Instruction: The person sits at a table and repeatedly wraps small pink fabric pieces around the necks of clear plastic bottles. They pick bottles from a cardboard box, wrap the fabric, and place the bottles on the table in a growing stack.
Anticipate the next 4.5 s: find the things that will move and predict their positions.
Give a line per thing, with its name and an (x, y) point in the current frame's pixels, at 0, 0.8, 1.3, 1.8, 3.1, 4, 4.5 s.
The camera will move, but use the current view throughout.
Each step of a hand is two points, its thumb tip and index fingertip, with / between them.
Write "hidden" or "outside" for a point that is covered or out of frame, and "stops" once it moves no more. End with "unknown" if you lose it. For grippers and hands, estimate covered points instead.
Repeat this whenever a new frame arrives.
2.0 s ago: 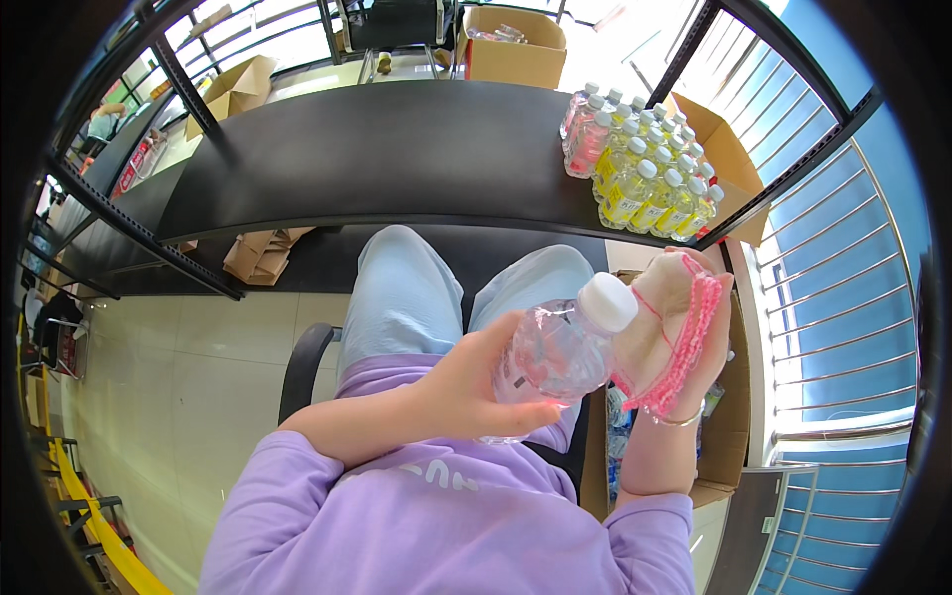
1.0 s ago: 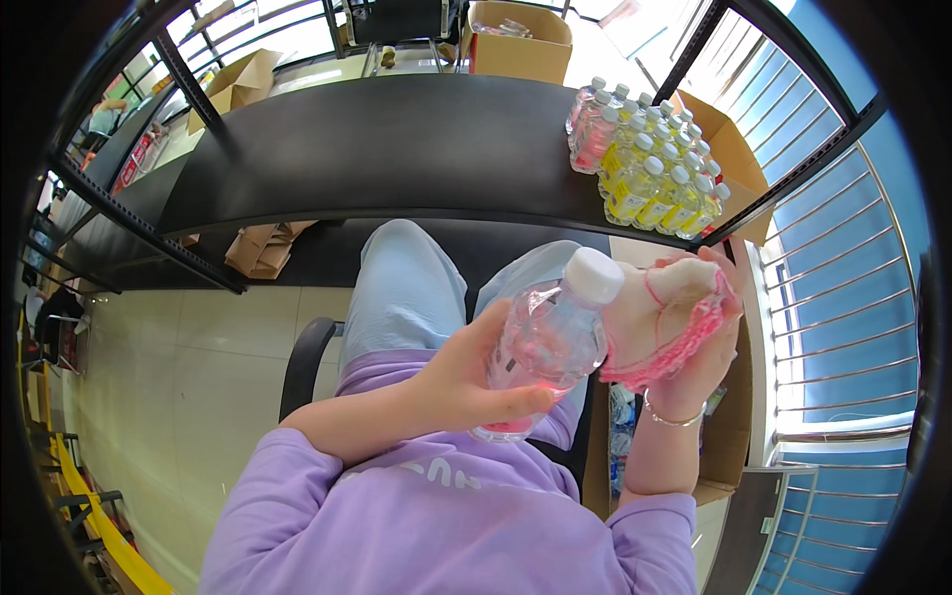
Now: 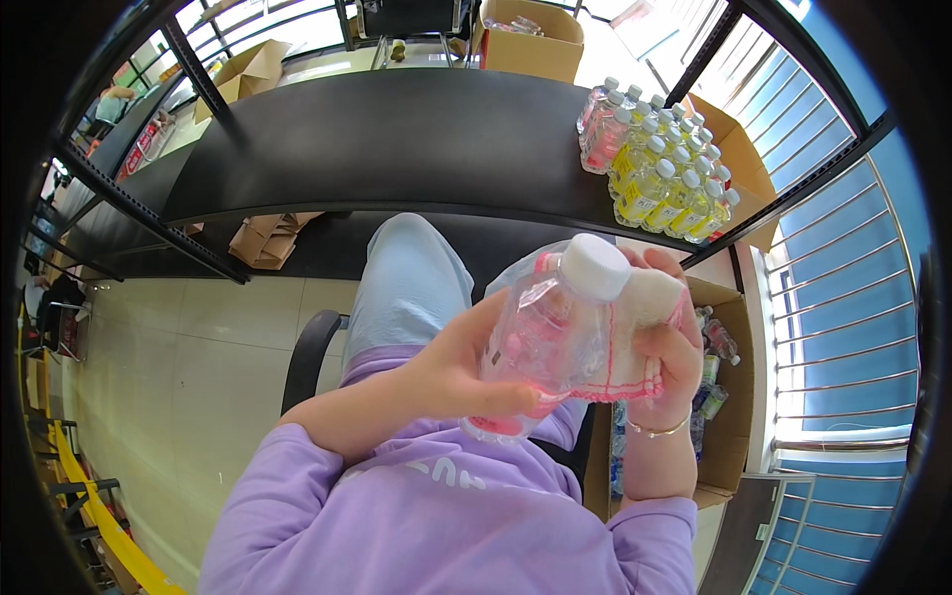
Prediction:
clear bottle with pink label and white cap: (543, 335) (548, 333) (534, 311) (544, 313) (555, 319) (588, 313) (584, 330)
white cloth with pink trim: (628, 330) (612, 343) (625, 299) (610, 304) (579, 320) (612, 299) (611, 296)
left hand: (543, 397)/(557, 297) (521, 422)/(547, 294) (523, 381)/(530, 274) (542, 382)/(541, 299) (551, 359)/(537, 302) (545, 371)/(569, 294) (544, 365)/(567, 289)
right hand: (652, 344)/(649, 248) (632, 323)/(617, 290) (624, 308)/(627, 272) (635, 323)/(603, 293) (622, 310)/(600, 271) (655, 312)/(635, 266) (670, 318)/(629, 274)

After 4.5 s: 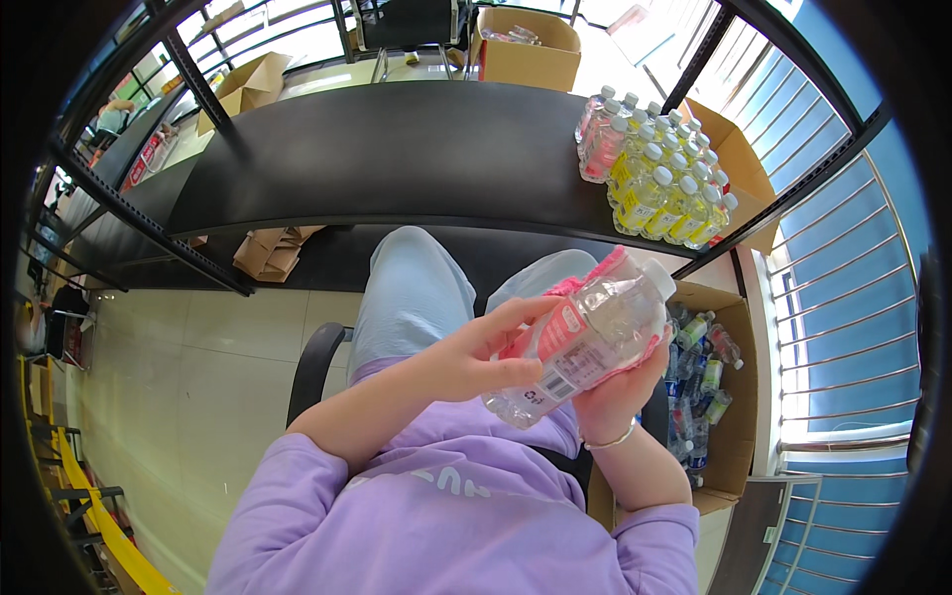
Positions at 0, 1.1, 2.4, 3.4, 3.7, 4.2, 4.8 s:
clear bottle with pink label and white cap: (583, 339) (600, 337) (613, 317) (535, 367) (504, 347) (477, 281) (508, 308)
white cloth with pink trim: (610, 305) (607, 298) (588, 288) (486, 382) (501, 427) (554, 322) (546, 336)
left hand: (543, 374)/(566, 300) (553, 392)/(571, 301) (558, 421)/(555, 307) (524, 263)/(555, 282) (461, 261)/(498, 244) (426, 215)/(429, 198) (521, 298)/(507, 263)
right hand: (668, 326)/(627, 283) (677, 336)/(640, 281) (676, 313)/(632, 272) (568, 329)/(519, 327) (568, 349)/(510, 334) (554, 359)/(556, 287) (513, 370)/(560, 289)

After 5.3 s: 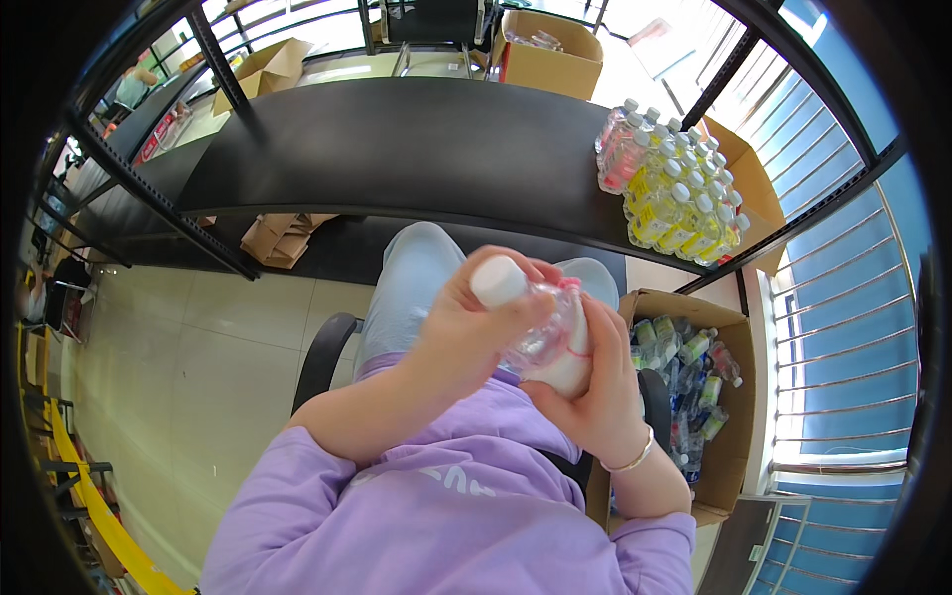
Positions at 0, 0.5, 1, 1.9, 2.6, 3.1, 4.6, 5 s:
clear bottle with pink label and white cap: (533, 320) (504, 307) (507, 358) (540, 316) (570, 309) (564, 314) (620, 475) (634, 420)
white cloth with pink trim: (567, 354) (579, 357) (595, 351) (587, 394) (589, 402) (585, 403) (618, 417) (629, 400)
left hand: (542, 299)/(533, 273) (469, 310)/(444, 249) (498, 414)/(479, 331) (497, 243)/(538, 231) (545, 372)/(537, 247) (541, 378)/(527, 249) (541, 474)/(568, 436) (551, 442)/(595, 397)
right hand: (532, 382)/(582, 296) (578, 348)/(575, 294) (628, 322)/(566, 302) (567, 394)/(569, 315) (552, 415)/(605, 318) (549, 417)/(598, 320) (659, 480)/(659, 443) (693, 405)/(670, 350)

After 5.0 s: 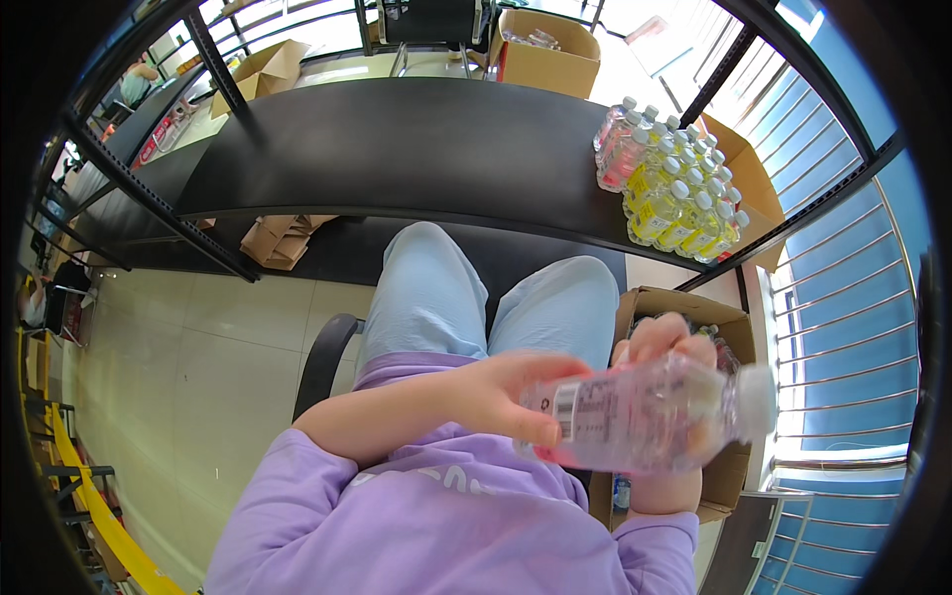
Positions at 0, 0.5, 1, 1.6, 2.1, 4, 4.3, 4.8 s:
clear bottle with pink label and white cap: (637, 416) (626, 335) (630, 346) (604, 336) (593, 294) (627, 180) stops
white cloth with pink trim: (631, 397) (641, 379) (646, 396) (614, 385) (598, 343) (607, 222) stops
left hand: (554, 439)/(597, 395) (582, 398)/(569, 326) (582, 417)/(568, 350) (573, 399)/(606, 331) (562, 344)/(573, 272) (615, 199)/(604, 173) stops
right hand: (695, 401)/(673, 347) (663, 373)/(680, 278) (671, 384)/(687, 286) (637, 348)/(639, 286) (590, 301)/(620, 259) (596, 216)/(622, 202) stops

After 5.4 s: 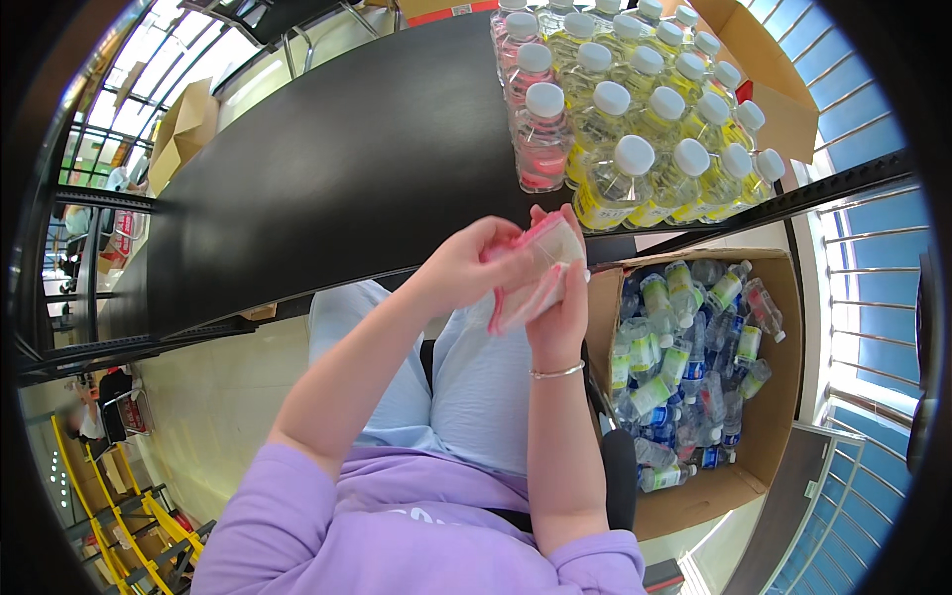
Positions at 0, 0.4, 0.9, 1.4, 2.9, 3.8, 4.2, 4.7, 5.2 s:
white cloth with pink trim: (535, 271) (492, 283) (523, 277) (637, 343) (610, 400) (691, 434) (696, 433) (715, 434) (723, 396)
clear bottle with pink label and white cap: (687, 431) (687, 431) (687, 431) (687, 431) (687, 431) (687, 431) (690, 432) (708, 399) (688, 359)
left hand: (521, 249)/(520, 238) (453, 268)/(472, 246) (479, 294)/(525, 224) (591, 341)/(632, 278) (633, 347)/(636, 364) (628, 370)/(618, 373) (623, 370)/(612, 371) (670, 372)/(656, 400) (698, 362)/(695, 345)
right hand: (578, 257)/(561, 209) (563, 296)/(580, 258) (571, 265)/(654, 164) (725, 309)/(686, 315) (637, 366)/(635, 376) (680, 434)/(693, 421) (679, 439)/(698, 427) (685, 415)/(721, 423) (696, 415)/(713, 379)

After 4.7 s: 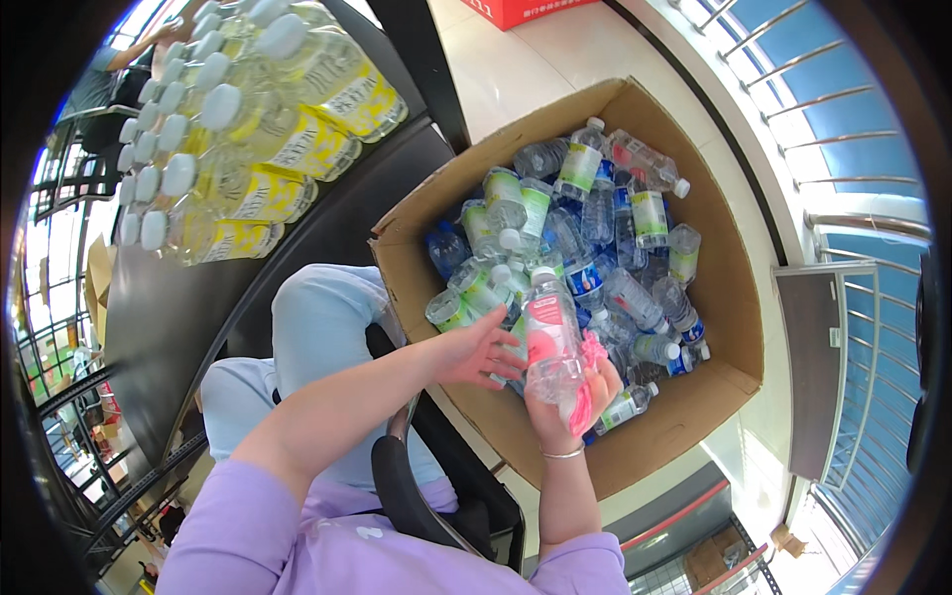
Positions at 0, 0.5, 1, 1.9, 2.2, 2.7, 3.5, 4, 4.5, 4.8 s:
white cloth with pink trim: (592, 379) (522, 350) (318, 362) (200, 541) (189, 525) (199, 588) (223, 584) (188, 537) (218, 565) (224, 570)
clear bottle with pink label and white cap: (552, 339) (390, 345) (223, 452) (199, 577) outside outside outside (235, 578) (210, 574) (216, 576)
left hand: (507, 315)/(523, 349) (405, 341)/(452, 296) (286, 465)/(270, 367) (235, 580)/(191, 539) outside/(214, 557) outside/(243, 555) (295, 582)/(252, 529) (280, 578)/(231, 535) (255, 567)/(207, 537) (266, 565)/(212, 536)
right hand: (537, 367)/(588, 365) (486, 392)/(499, 330) (317, 394)/(296, 352) (216, 562)/(205, 516) (183, 548)/(169, 504) outside/(170, 571) (234, 582)/(213, 584) (183, 561)/(154, 527) (223, 578)/(189, 534) (217, 576)/(189, 540)

